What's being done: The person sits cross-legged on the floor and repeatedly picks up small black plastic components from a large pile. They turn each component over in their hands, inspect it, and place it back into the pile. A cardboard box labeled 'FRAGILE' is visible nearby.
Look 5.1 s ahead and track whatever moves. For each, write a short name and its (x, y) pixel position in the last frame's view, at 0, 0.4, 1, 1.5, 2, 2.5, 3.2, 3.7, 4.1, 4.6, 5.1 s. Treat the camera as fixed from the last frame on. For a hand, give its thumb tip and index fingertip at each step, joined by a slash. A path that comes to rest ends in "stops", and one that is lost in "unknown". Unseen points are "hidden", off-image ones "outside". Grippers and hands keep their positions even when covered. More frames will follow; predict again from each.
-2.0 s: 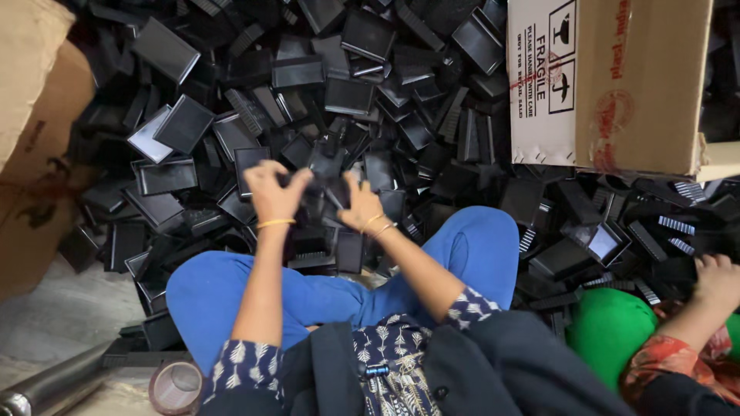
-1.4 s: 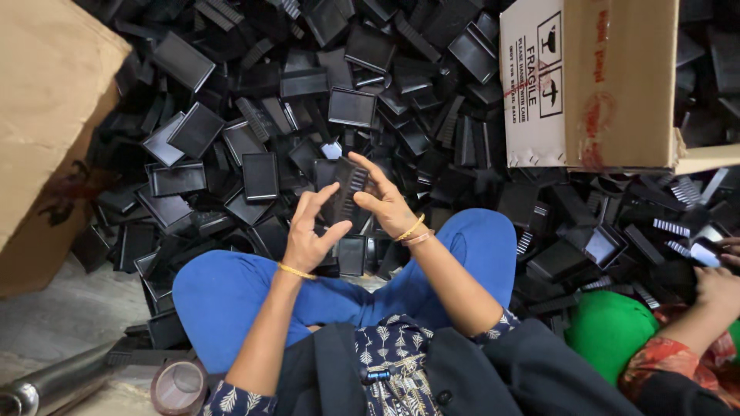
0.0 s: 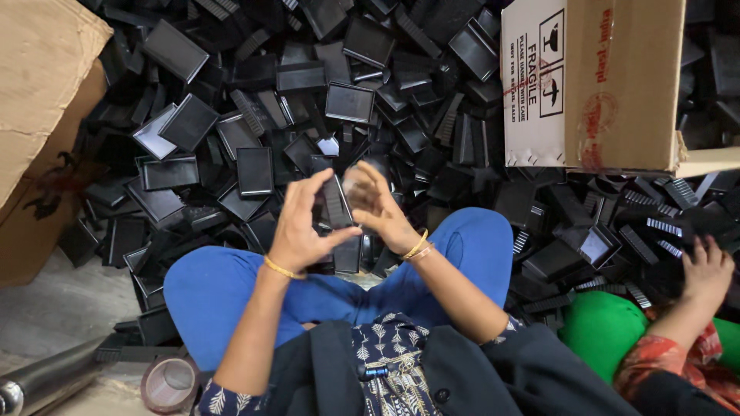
black ribbed plastic case: (335, 202) (336, 223) (334, 217) (334, 215) hidden hidden hidden hidden hidden hidden hidden
black plastic tray: hidden hidden hidden hidden (324, 173) (324, 173) (300, 170) (338, 194) (348, 208) (363, 202) hidden
black ribbed plastic case: hidden hidden hidden hidden (353, 205) (345, 198) (333, 188) (350, 191) (359, 209) (365, 201) hidden
left hand: (359, 233)/(329, 170) (347, 245)/(325, 205) (352, 248)/(321, 199) (341, 232)/(333, 204) (325, 204)/(322, 192) (322, 209)/(325, 205) (287, 195)/(280, 164) (340, 215)/(330, 198) (356, 235)/(349, 206) (350, 223)/(342, 204) (359, 224)/(358, 209)
right hand: (359, 211)/(353, 181) (346, 238)/(335, 216) (346, 235)/(342, 195) (358, 209)/(354, 189) (715, 96)/outside (343, 219)/(331, 213) (339, 182)/(334, 161) (372, 180)/(376, 151) (380, 171)/(351, 152) (407, 159)/(380, 187) outside

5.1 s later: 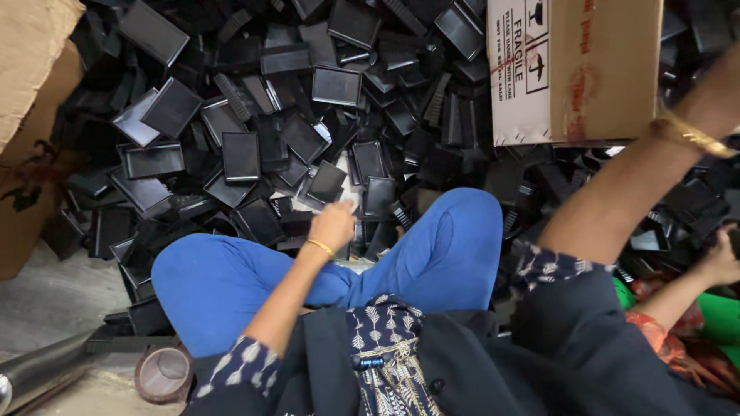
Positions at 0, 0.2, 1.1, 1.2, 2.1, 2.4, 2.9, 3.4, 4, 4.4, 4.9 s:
black plastic tray: hidden hidden (284, 178) (293, 187) (328, 183) (338, 183) (328, 165) hidden hidden hidden hidden
black ribbed plastic case: (326, 183) (326, 183) (324, 181) (324, 191) (335, 180) (345, 182) (330, 160) hidden hidden hidden hidden
black plastic tray: hidden hidden hidden hidden hidden hidden hidden hidden hidden (266, 155) (312, 190)
left hand: (352, 216)/(350, 201) (353, 235)/(354, 213) (260, 178)/(259, 179) (300, 181)/(277, 180) (344, 205)/(325, 173) (361, 218)/(333, 174) (309, 189)/(292, 165) (322, 176)/(315, 164) (264, 176)/(246, 135) (257, 158)/(236, 164) (317, 214)/(300, 181)
right hand: (716, 28)/(717, 41) (451, 91)/(475, 80) (332, 195)/(325, 175) (329, 190)/(320, 161) (359, 160)/(327, 145) (368, 141)/(333, 146) (357, 164)/(358, 141) (366, 157)/(367, 140) (338, 201)/(330, 180) (328, 189)/(343, 159) (334, 200)/(338, 138)

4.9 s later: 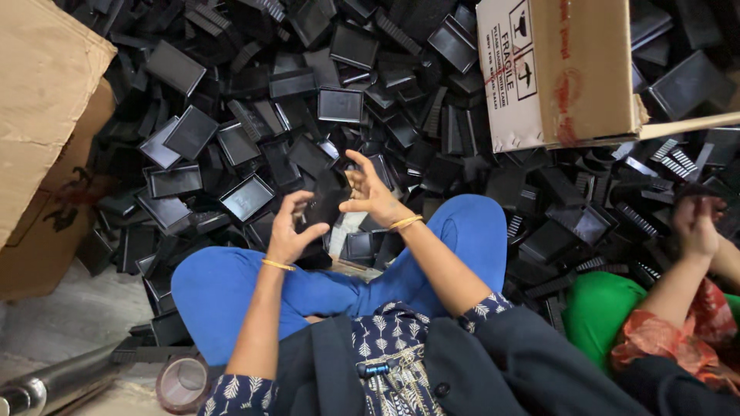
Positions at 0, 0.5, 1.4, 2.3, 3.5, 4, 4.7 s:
black plastic tray: hidden hidden hidden hidden (257, 185) (253, 191) (320, 198)
left hand: (327, 226)/(310, 195) (331, 232)/(317, 194) (327, 218)/(318, 200) (308, 186)/(316, 160) (235, 192)/(251, 182) (244, 204)/(243, 192) (329, 222)/(311, 189)
right hand: (343, 212)/(345, 153) (339, 213)/(331, 168) (345, 196)/(342, 179) (346, 206)/(335, 197) (354, 239)/(330, 218) (341, 265)/(330, 233) (329, 207)/(320, 167)

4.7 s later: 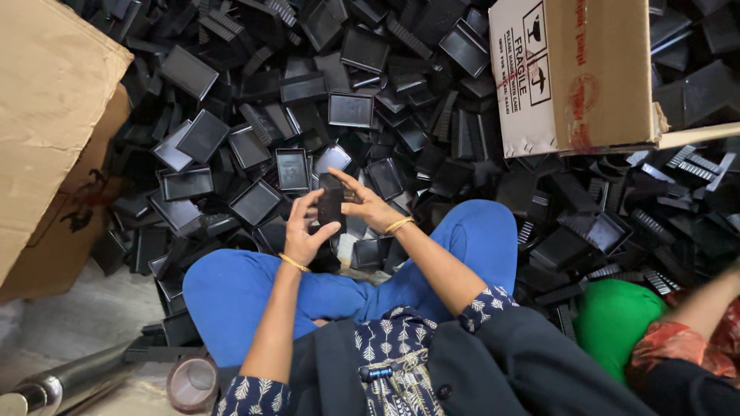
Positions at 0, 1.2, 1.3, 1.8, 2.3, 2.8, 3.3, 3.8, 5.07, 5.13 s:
black plastic tray: hidden hidden hidden hidden hidden hidden (289, 201) (309, 198) hidden hidden
left hand: (338, 226)/(321, 192) (338, 224)/(317, 195) (339, 226)/(320, 193) (318, 212)/(306, 196) (321, 225)/(308, 201) (329, 247)/(334, 237) (291, 204)/(275, 202) (313, 195)/(309, 184) (337, 221)/(324, 208) (337, 221)/(325, 204)
right hand: (338, 211)/(330, 171) (343, 220)/(333, 168) (343, 220)/(332, 169) (347, 188)/(338, 172) (569, 76)/(547, 61) (355, 231)/(360, 214) (335, 213)/(337, 181) (349, 190)/(360, 164) (347, 191)/(349, 167) (349, 191)/(351, 166)

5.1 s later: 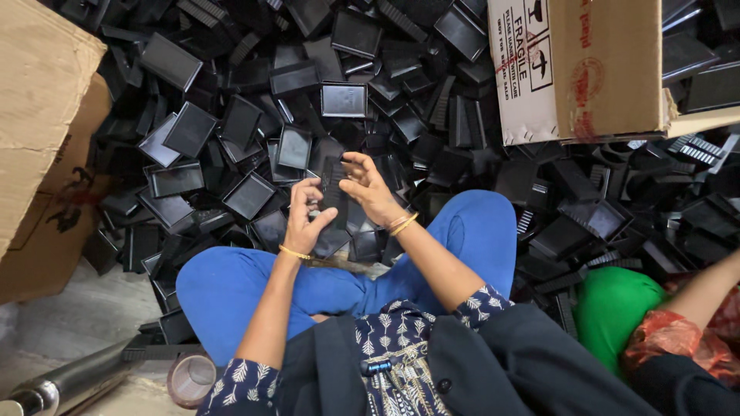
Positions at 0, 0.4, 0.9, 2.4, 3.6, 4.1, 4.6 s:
black ribbed plastic case: (331, 185) (337, 182) (554, 43) hidden hidden hidden hidden
black ribbed plastic case: hidden hidden hidden (373, 160) (342, 186) (343, 182) hidden
left hand: (335, 212)/(321, 195) (336, 208)/(318, 180) (316, 199)/(305, 182) (368, 245)/(371, 232) (347, 214)/(338, 185) (333, 198)/(317, 178) (373, 246)/(383, 222)
right hand: (346, 181)/(348, 155) (353, 174)/(351, 151) (478, 105)/(470, 84) (374, 169)/(390, 142) (356, 194)/(349, 151) (364, 181)/(365, 161) (379, 157)/(388, 144)

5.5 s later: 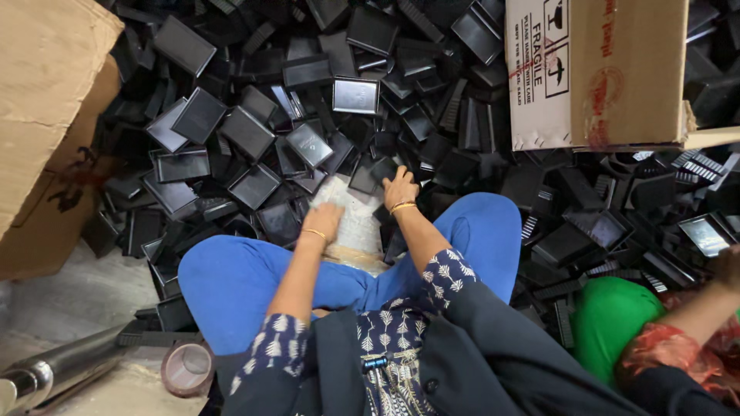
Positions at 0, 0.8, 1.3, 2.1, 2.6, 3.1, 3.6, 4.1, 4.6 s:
black ribbed plastic case: (382, 173) (355, 176) (354, 180) hidden hidden hidden hidden hidden hidden
black plastic tray: hidden (323, 161) (346, 177) hidden hidden hidden hidden hidden hidden
black ribbed plastic case: hidden hidden hidden hidden (304, 180) (284, 119) (308, 59) stops
black ribbed plastic case: hidden hidden hidden (356, 196) (352, 192) (367, 146) (384, 158) (347, 180) (350, 180)
black plastic tray: hidden hidden hidden hidden (318, 217) (318, 217) (325, 203) (334, 185) (343, 183)
left hand: (340, 213)/(345, 198) (316, 181)/(299, 165) (356, 212)/(337, 170) (342, 225)/(330, 202) (303, 174)/(284, 173) (249, 163)/(244, 154) (339, 212)/(349, 204) (335, 206)/(326, 178) (347, 213)/(341, 182)
right hand: (383, 182)/(391, 173) (359, 183)/(371, 133) (365, 170)/(371, 131) (373, 148)/(372, 122) (357, 197)/(352, 184) (370, 156)/(383, 130) (392, 167)/(405, 137) (367, 195)/(365, 145) (366, 200)/(363, 147)

